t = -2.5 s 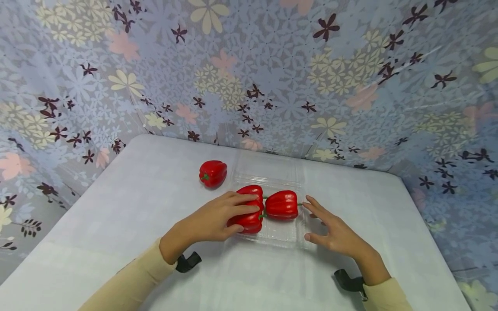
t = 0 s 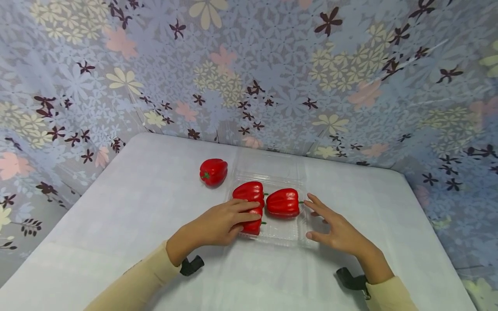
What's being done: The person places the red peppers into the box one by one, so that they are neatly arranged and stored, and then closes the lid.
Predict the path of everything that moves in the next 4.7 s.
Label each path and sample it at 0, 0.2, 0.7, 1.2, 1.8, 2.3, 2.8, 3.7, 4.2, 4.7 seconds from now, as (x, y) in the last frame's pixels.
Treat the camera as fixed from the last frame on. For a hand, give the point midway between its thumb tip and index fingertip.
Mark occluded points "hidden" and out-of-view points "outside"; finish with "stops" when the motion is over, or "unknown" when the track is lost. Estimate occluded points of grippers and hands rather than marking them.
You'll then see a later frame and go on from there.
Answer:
left hand: (258, 222) (259, 223) (256, 220) (242, 200) (220, 171) (225, 173) (224, 171) (219, 166) (220, 173) (223, 171)

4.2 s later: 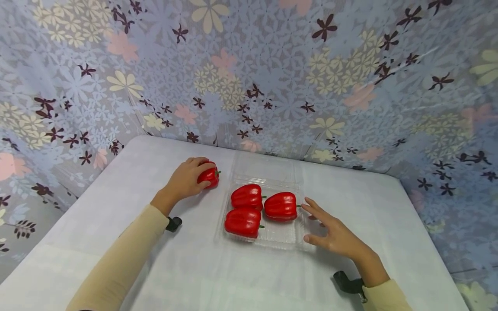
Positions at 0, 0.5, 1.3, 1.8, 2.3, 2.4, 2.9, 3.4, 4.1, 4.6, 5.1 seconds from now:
red bell pepper: (206, 175) (208, 174) (207, 174) (206, 174) (205, 172) (206, 171) (225, 171) (263, 201) (284, 223) stops
left hand: (219, 175) (221, 173) (219, 177) (219, 177) (217, 173) (217, 171) (235, 172) (275, 204) (295, 223) stops

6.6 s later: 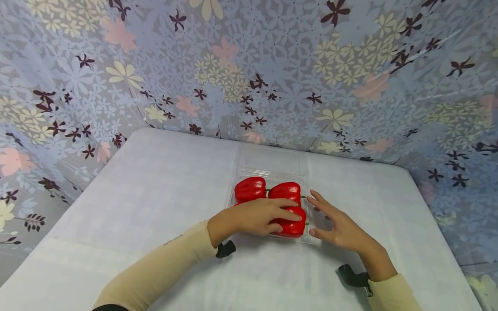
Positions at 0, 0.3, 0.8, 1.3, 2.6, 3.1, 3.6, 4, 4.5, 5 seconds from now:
left hand: (297, 223) (296, 223) (296, 220) (276, 196) (245, 157) (245, 158) (242, 152) (241, 146) (241, 145) (244, 143)
right hand: (312, 213) (311, 213) (311, 213) (312, 212) (312, 213) (312, 212) (310, 213) (310, 214) (321, 178) (318, 152)

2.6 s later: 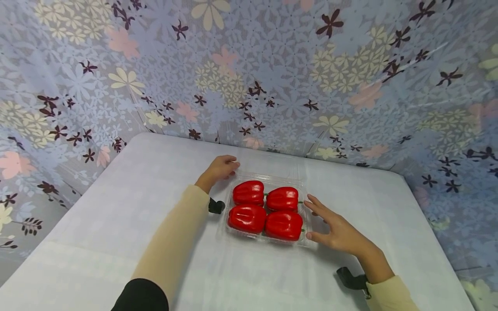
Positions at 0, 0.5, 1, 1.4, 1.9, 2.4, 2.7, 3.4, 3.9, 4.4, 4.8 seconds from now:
left hand: (244, 161) (244, 163) (240, 157) (239, 151) (240, 150) (242, 148) (244, 147) (243, 140) (238, 138) (236, 145) (235, 149)
right hand: (309, 216) (309, 216) (308, 217) (308, 218) (318, 182) (315, 157) (316, 154) (325, 144) (328, 143) (327, 153) (324, 161)

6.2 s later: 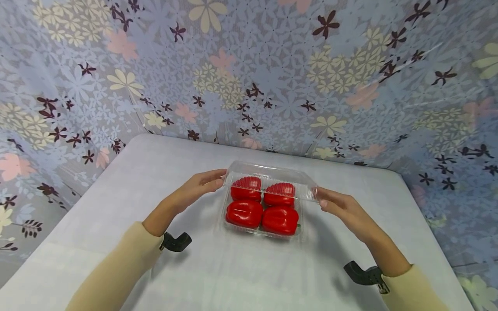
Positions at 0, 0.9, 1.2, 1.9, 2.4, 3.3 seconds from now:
left hand: (232, 175) (232, 198) (232, 201) (232, 208) stops
right hand: (321, 194) (314, 213) (313, 215) (309, 221) stops

